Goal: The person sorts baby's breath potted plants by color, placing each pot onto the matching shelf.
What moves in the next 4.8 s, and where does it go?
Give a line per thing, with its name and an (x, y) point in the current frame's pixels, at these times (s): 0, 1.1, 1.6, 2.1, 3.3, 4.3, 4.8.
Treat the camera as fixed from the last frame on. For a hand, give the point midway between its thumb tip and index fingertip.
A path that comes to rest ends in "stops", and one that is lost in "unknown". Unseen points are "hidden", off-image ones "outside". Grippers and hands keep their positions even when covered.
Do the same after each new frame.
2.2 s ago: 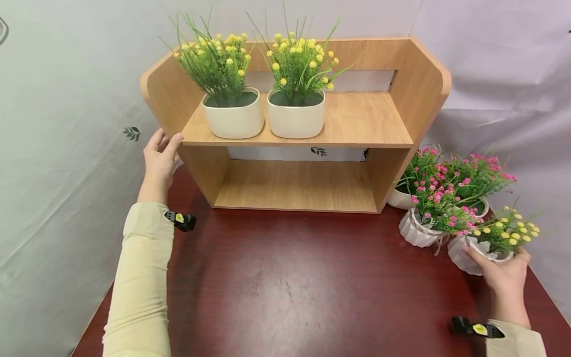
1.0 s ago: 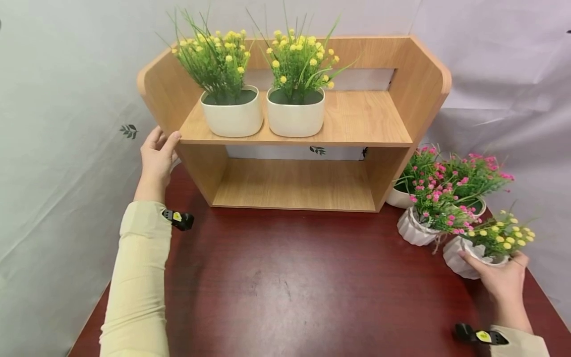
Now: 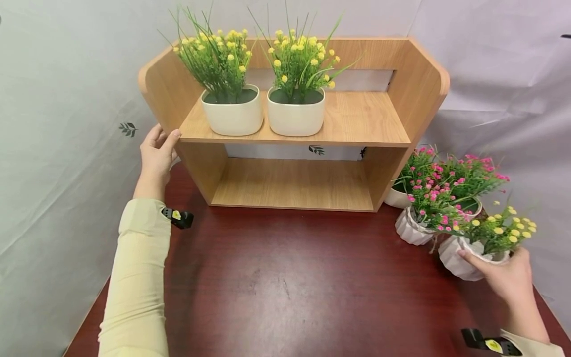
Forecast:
yellow flowers in white ribbed pot: (477, 249) (488, 231) (490, 216) (482, 193) (406, 133) (371, 106) (367, 100)
right hand: (479, 240) (491, 232) (489, 213) (478, 195) (404, 136) (370, 101) (369, 92)

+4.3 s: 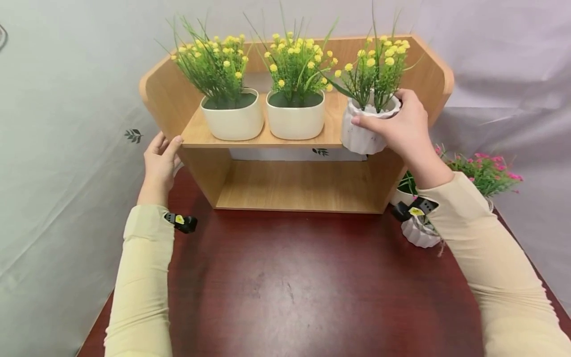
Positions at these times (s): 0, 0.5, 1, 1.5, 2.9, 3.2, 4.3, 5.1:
yellow flowers in white ribbed pot: (371, 107) (367, 101) (367, 98) (362, 93) stops
right hand: (371, 102) (369, 92) (370, 110) (364, 104) (389, 133) (403, 146) (487, 191) (507, 214)

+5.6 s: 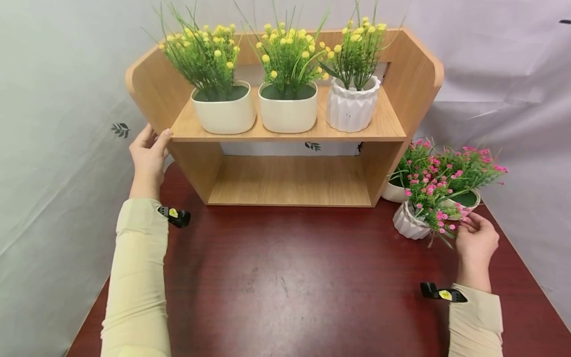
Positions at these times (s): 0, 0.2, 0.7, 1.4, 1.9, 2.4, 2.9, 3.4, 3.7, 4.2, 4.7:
pink flowers in white ribbed pot: (425, 209) (425, 209) (425, 209) (421, 210) (419, 211) (416, 215) (407, 220) (399, 222) (395, 223) (377, 222) (355, 213)
right hand: (469, 221) (453, 227) (435, 222) (419, 210) (416, 210) (413, 216) (404, 224) (395, 225) (390, 228) (376, 228) (357, 219)

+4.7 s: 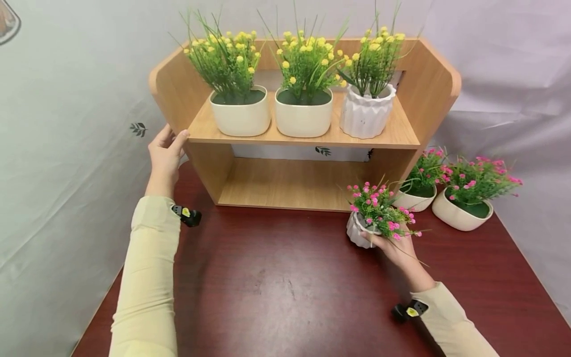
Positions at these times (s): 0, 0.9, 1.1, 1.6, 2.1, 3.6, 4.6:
pink flowers in white ribbed pot: (372, 218) (326, 201) (321, 197) (312, 196) (310, 194) (287, 188) (275, 186)
right hand: (367, 224) (321, 208) (318, 204) (309, 202) (310, 199) (292, 193) (279, 197)

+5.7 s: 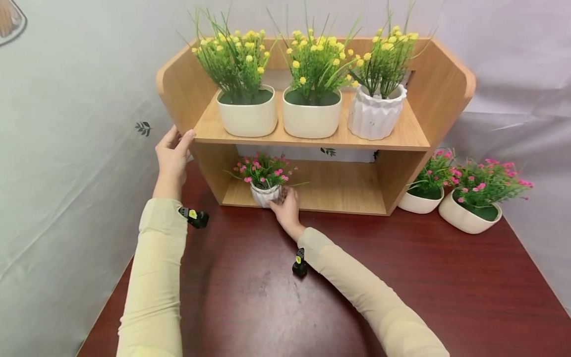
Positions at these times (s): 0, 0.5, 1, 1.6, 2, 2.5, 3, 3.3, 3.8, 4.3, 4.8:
right hand: (270, 195) (266, 192) (264, 191) (262, 194) (265, 206) (279, 211) (299, 211) (314, 209) (342, 205) (376, 199) (404, 191)

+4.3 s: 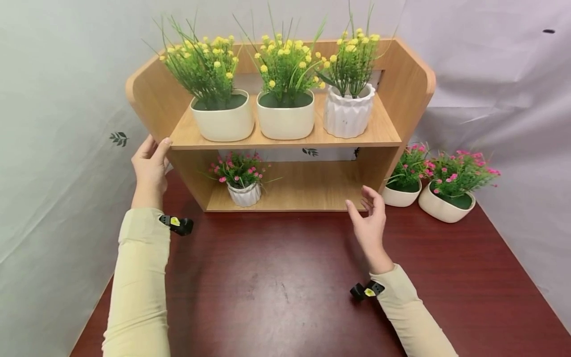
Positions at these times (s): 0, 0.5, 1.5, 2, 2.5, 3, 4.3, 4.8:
pink flowers in cream oval pot: (404, 180) (404, 180) (404, 180) (405, 180) (404, 180) (404, 182) (404, 193) (405, 198)
right hand: (354, 195) (381, 187) (405, 191) (407, 186) (406, 187) (404, 187) (407, 198) (411, 205)

